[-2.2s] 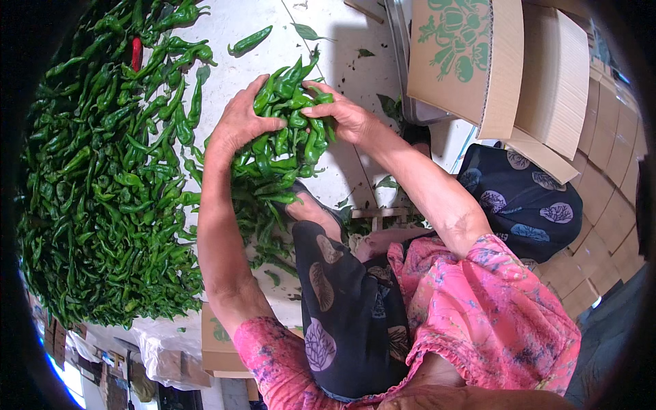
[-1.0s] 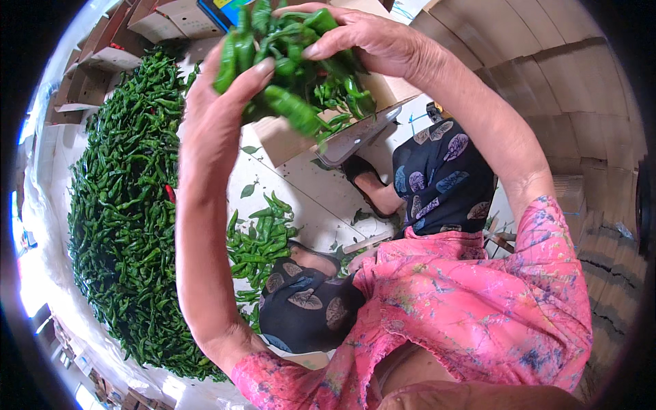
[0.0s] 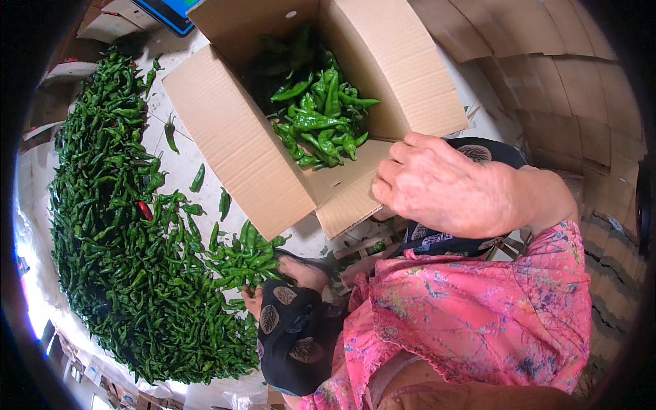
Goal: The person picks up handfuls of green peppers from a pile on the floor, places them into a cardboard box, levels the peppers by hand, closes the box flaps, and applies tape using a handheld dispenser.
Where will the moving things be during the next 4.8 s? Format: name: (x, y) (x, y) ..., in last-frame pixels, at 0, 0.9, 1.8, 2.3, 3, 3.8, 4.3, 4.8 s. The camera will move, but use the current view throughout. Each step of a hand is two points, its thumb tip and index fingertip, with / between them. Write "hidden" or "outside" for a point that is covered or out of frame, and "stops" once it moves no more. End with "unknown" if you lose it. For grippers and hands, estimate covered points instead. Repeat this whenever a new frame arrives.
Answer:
bunch of green peppers: (244, 258) (244, 258) (250, 251) (245, 256) (253, 253) (252, 250) (220, 277) (254, 109)
left hand: (264, 280)/(256, 274) (247, 285)/(226, 286) (230, 252)/(220, 247) (224, 278)/(219, 269) (271, 272)/(236, 267) (261, 259)/(224, 253) (232, 288)/(187, 284) (236, 164)/(167, 93)
right hand: (408, 200)/(396, 186) (278, 206)/(280, 181) (265, 228)/(261, 213) (266, 228)/(258, 215) (269, 240)/(260, 225) (255, 260)/(240, 244) (233, 285)/(201, 271) (277, 131)/(250, 89)

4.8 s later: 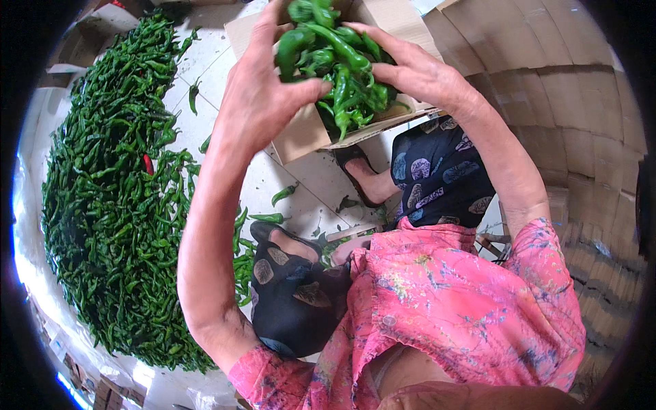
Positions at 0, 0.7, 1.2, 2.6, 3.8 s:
bunch of green peppers: (330, 59) (408, 77) hidden hidden hidden
small handful of green peppers: hidden (300, 201) (310, 194) (296, 185) (279, 271)
left hand: (330, 79)/outside (220, 256)/(210, 252) (226, 258)/(229, 256) (307, 314)/(288, 324) (286, 278)/(276, 273)
right hand: (368, 73)/(349, 30) (337, 217)/(324, 205) (324, 193)/(316, 184) (297, 196)/(300, 184) (281, 273)/(281, 261)

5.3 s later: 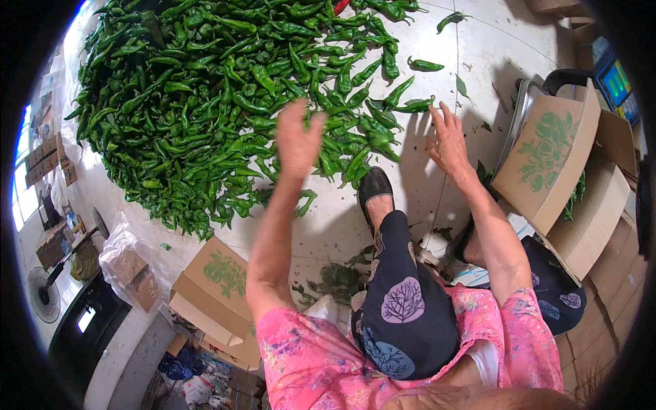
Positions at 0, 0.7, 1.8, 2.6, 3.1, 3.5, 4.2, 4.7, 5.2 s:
small green pepper: (415, 106) (406, 124) (483, 103) (430, 121) (443, 133) (437, 137) hidden hidden hidden
left hand: (316, 118)/(296, 103) (262, 92)/(237, 78) (276, 132)/(264, 123) (315, 167)/(310, 153) (317, 170)/(307, 159) (329, 216)/(330, 211) (279, 135)/(273, 121) (313, 147)/(303, 119) (333, 143)/(313, 103)
right hand: (435, 141)/(431, 110) (420, 143)/(422, 124) (470, 121)/(488, 104) (421, 131)/(431, 123) (430, 144)/(430, 139) (425, 149)/(424, 142) (410, 114)/(400, 97) (377, 133)/(377, 123) (354, 126)/(355, 110)

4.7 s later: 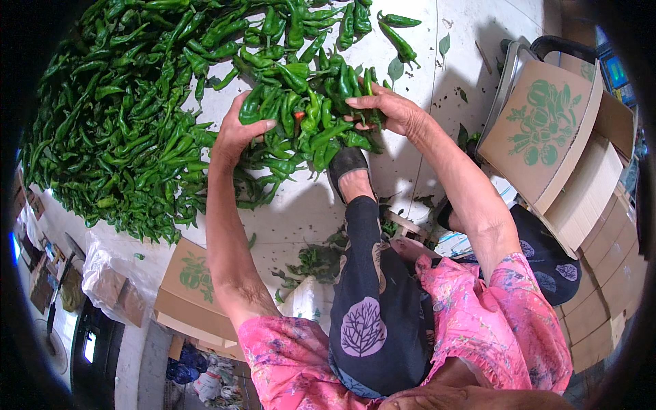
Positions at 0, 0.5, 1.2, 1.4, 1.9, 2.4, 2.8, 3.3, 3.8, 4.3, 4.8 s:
bunch of green peppers: (305, 113) (304, 106) (316, 108) (319, 111) (490, 87) (601, 166) (565, 185) stops
small curved green pepper: hidden hidden hidden hidden hidden hidden hidden hidden (458, 144) (448, 146) (419, 107)
left hand: (271, 126)/(257, 93) (295, 119)/(267, 73) (308, 106)/(295, 76) (310, 122)/(299, 86) (546, 173)/(512, 59) (635, 203)/(638, 158) (595, 200)/(594, 158) (307, 147)/(296, 125) (287, 187)/(273, 164) (321, 141)/(319, 128) (271, 93)/(267, 78)
right hand: (346, 101)/(345, 89) (319, 97)/(318, 76) (328, 105)/(323, 78) (334, 118)/(325, 78) (568, 203)/(554, 68) (577, 193)/(585, 164) (572, 196)/(573, 187) (489, 274)/(495, 255) (453, 174)/(466, 156) (442, 157)/(449, 146) (405, 117)/(406, 115)

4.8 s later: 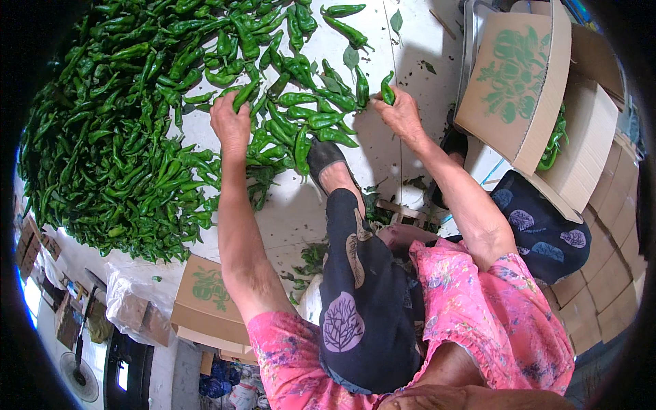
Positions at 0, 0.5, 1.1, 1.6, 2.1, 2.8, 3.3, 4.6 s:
bunch of green peppers: (299, 121) (299, 121) (299, 121) (299, 121) (299, 121) (303, 123) (308, 130) (623, 151)
small curved green pepper: (387, 89) (382, 99) (386, 107) (391, 95) (379, 78) hidden hidden hidden
left hand: (243, 105)/(237, 92) (251, 104)/(239, 91) (294, 109)/(276, 83) (263, 91)/(251, 83) (269, 82)/(263, 76) (308, 170)/(270, 120) (315, 159)/(277, 114) unknown
right hand: (375, 102)/(378, 100) (368, 112)/(367, 107) (371, 120)/(370, 116) (375, 105)/(377, 103) (374, 94)/(380, 90) (345, 136)/(336, 112) (319, 141)/(309, 101) (631, 169)/(625, 111)

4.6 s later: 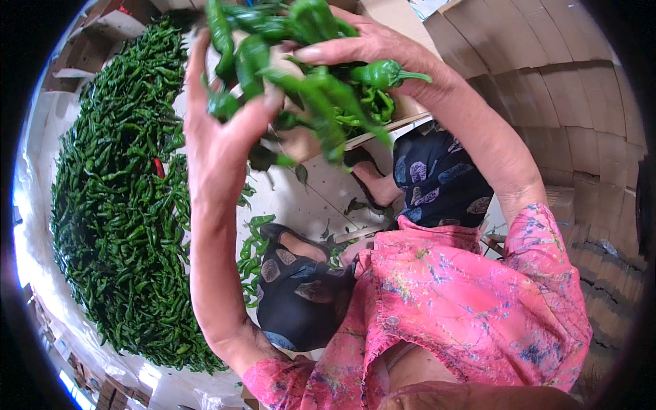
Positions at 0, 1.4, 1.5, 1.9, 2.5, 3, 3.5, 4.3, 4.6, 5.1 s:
bunch of green peppers: (297, 67) (352, 88) stops
bunch of green peppers: hidden (251, 271) (251, 258) (253, 255) (230, 202) (231, 200) (231, 200) (229, 200) (230, 201) (230, 215)
left hand: (282, 91)/(214, 34) (246, 288)/(231, 295) (246, 272)/(228, 270) (210, 272)/(198, 278) (225, 189)/(212, 179) (187, 171)/(178, 165) (201, 164)/(201, 139) (202, 187)/(199, 170) (199, 199)/(198, 187) (219, 249)/(218, 247)
right hand: (310, 59)/(293, 31) (317, 209)/(305, 197) (301, 194)/(290, 182) (259, 161)/(244, 141) (257, 154)/(245, 144) (256, 149)/(241, 138) (251, 144)/(244, 140) (235, 160)/(233, 145) (241, 152)/(244, 137) (259, 178)/(250, 175)

